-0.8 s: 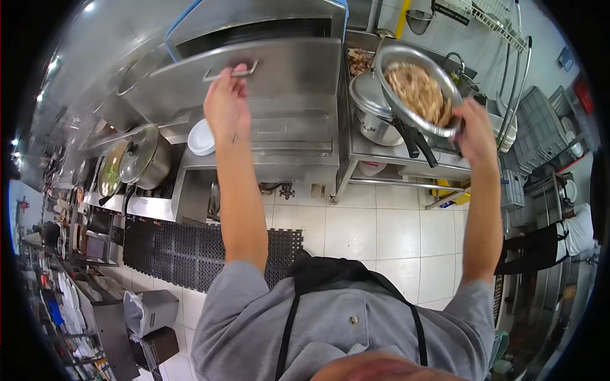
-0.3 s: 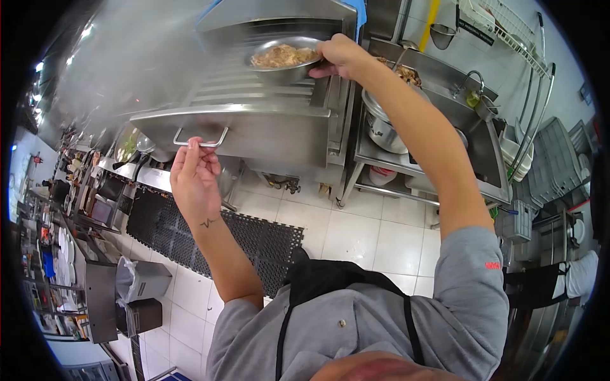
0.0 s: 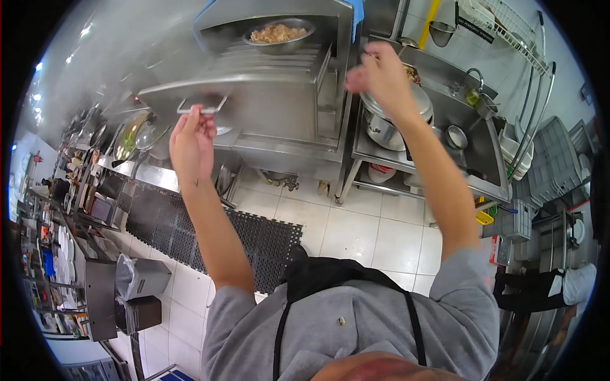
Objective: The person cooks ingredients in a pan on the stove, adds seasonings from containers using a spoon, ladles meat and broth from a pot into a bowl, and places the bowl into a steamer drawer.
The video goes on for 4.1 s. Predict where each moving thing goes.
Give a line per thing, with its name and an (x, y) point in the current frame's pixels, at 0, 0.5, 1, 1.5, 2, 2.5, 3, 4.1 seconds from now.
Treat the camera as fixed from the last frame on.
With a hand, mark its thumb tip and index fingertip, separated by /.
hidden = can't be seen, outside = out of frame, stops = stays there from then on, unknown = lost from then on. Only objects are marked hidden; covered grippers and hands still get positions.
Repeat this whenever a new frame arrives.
large steel steamer drawer: (203, 107) (257, 34) stops
shallow steel steamer drawer: (268, 110) (268, 110) (263, 84) (260, 101) (266, 84) stops
steel ladle with wooden handle: (459, 168) (459, 168) (459, 168) (459, 168) (459, 168) (459, 168) hidden (469, 151)
left hand: (193, 106)/(202, 106) (254, 32)/(259, 35) (269, 84)/(273, 85) (259, 105)/(264, 106) (271, 107)/(277, 110) (275, 304)/(278, 316) (242, 295)/(249, 302) (260, 274)/(257, 279)
right hand: (365, 59)/(364, 55) (394, 260)/(395, 258) (376, 262)/(376, 262) (348, 255)/(355, 251) (475, 201)/(474, 200) (471, 164)/(473, 170) (423, 194)/(425, 203) (479, 164)/(477, 164)

